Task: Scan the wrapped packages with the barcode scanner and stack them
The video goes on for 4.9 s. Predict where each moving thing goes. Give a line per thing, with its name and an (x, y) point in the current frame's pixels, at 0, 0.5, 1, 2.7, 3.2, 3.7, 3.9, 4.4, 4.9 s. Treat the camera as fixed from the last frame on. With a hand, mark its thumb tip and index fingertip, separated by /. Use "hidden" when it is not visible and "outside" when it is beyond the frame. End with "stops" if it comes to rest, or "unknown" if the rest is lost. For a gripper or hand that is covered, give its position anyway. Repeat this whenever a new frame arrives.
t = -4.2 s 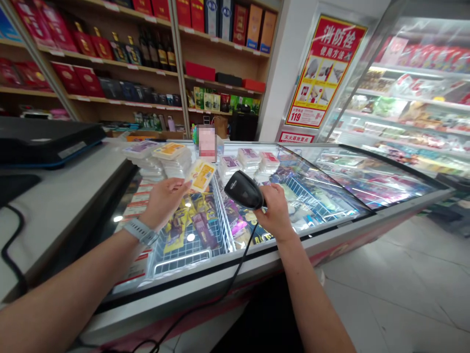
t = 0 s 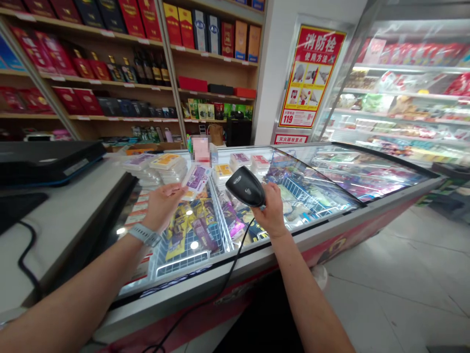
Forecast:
black barcode scanner: (246, 187) (233, 197) (233, 198) (233, 198) (235, 196) (263, 179) (285, 174) (298, 176) (296, 176)
wrapped package with purple label: (197, 178) (201, 183) (201, 182) (196, 180) (189, 188) hidden hidden hidden hidden
wrapped package with yellow label: (223, 171) (223, 171) (223, 171) (223, 171) (223, 171) (223, 171) (223, 171) (223, 171) (205, 174)
left hand: (192, 188)/(187, 187) (195, 191)/(191, 191) (196, 192)/(190, 192) (191, 191)/(185, 191) (180, 190)/(179, 197) unknown
right hand: (251, 201)/(253, 192) (241, 209)/(240, 196) (240, 210)/(239, 198) (242, 210)/(240, 199) (243, 208)/(242, 197) (263, 194)/(267, 186) (278, 187)/(284, 183) (290, 186)/(293, 183) (285, 187)/(291, 182)

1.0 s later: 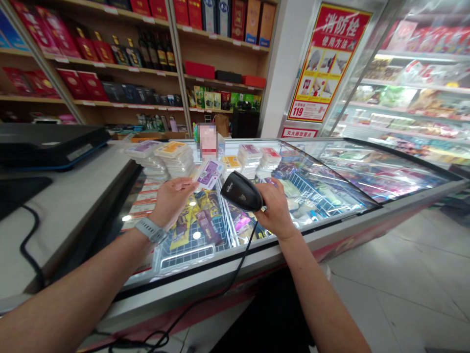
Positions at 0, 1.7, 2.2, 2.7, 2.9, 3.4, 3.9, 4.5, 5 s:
black barcode scanner: (242, 192) (243, 192) (245, 190) (277, 173) (301, 168) (315, 171) (313, 171) (254, 185) (246, 189)
wrapped package with purple label: (209, 174) (202, 171) (195, 179) hidden hidden hidden hidden hidden hidden
wrapped package with yellow label: (232, 162) (232, 162) (232, 162) (232, 162) (232, 162) (232, 162) (212, 165) (203, 166) (205, 169)
left hand: (203, 183)/(196, 183) (197, 182)/(191, 182) (185, 181)/(185, 188) unknown
right hand: (250, 205)/(249, 192) (252, 205)/(250, 193) (253, 203)/(253, 191) (276, 189)/(281, 181) (292, 183)/(298, 178) (305, 182)/(308, 178) (300, 182)/(305, 177) (260, 198)/(261, 190) (255, 202)/(254, 191)

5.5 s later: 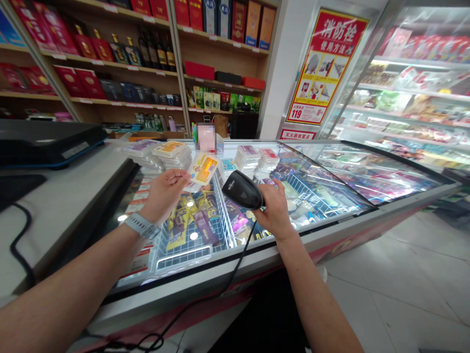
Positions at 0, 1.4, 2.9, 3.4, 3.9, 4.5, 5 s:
black barcode scanner: (243, 190) (268, 177) (295, 172) (286, 172) (241, 189) stops
wrapped package with yellow label: (205, 170) (200, 175) (194, 180) hidden hidden hidden hidden
wrapped package with blue label: (226, 167) (226, 167) (223, 165) (213, 167) (203, 170) (203, 172) (196, 171)
left hand: (193, 176)/(190, 177) (206, 178)/(201, 180) (231, 158)/(230, 152) (212, 180)/(207, 159) (206, 185)/(191, 165) (205, 185)/(190, 166) (200, 183)/(183, 168)
right hand: (251, 203)/(251, 193) (270, 191)/(274, 184) (291, 185)/(295, 181) (283, 187)/(288, 184) (249, 201)/(250, 192) stops

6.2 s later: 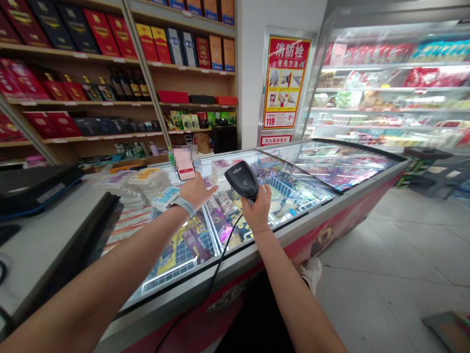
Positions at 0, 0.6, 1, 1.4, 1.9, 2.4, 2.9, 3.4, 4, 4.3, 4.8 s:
black barcode scanner: (242, 180) (248, 179) (247, 179) (245, 180) (219, 196) (215, 199) (214, 200) (214, 200) (216, 198) (219, 196) (236, 184)
wrapped package with purple label: (208, 182) (208, 182) (201, 183) (193, 184) (178, 190) (179, 191) (178, 190) (178, 190) (164, 191) stops
right hand: (243, 194)/(247, 191) (248, 192)/(251, 188) (246, 192)/(250, 187) (244, 193)/(249, 189) (226, 207)/(226, 198) (222, 209)/(224, 200) (221, 210)/(222, 201) (223, 210)/(223, 201) (223, 209)/(224, 199) (225, 208)/(227, 198) (237, 198)/(241, 192)

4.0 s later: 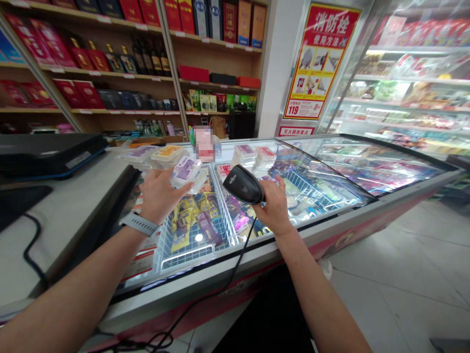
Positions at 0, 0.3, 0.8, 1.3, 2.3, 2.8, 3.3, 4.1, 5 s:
black barcode scanner: (244, 185) (247, 184) (267, 173) (281, 170) (293, 167) (292, 168) (291, 168) (247, 185) (246, 185)
wrapped package with red label: (223, 171) (223, 171) (223, 171) (223, 171) (223, 171) (223, 171) (224, 174) (201, 167) (200, 165)
right hand: (251, 198)/(252, 188) (252, 197)/(255, 187) (268, 189)/(271, 183) (277, 184)/(283, 178) (288, 181)/(292, 179) (288, 182)/(290, 181) (287, 182)/(291, 180) (253, 198)/(255, 187) (252, 197)/(253, 188)

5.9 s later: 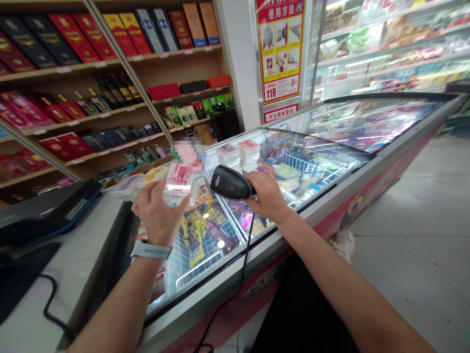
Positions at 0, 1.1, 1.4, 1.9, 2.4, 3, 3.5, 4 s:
black barcode scanner: (231, 183) (253, 162) (255, 159) (257, 159) (262, 156) (238, 176) (227, 190) (227, 192)
wrapped package with purple label: hidden (222, 177) (222, 177) (222, 177) (221, 182) (188, 184) stops
left hand: (186, 194)/(167, 181) (229, 190)/(213, 184) (234, 179)/(212, 172) (226, 185)/(209, 178) (224, 190)/(208, 177) (194, 201)/(173, 182) (197, 202)/(177, 184) (198, 202)/(176, 183)
right hand: (241, 194)/(240, 184) (258, 177)/(262, 170) (261, 175)/(263, 169) (261, 174)/(265, 168) (263, 173)/(267, 169) (246, 189)/(247, 178) (239, 199)/(237, 189) (238, 200)/(236, 190)

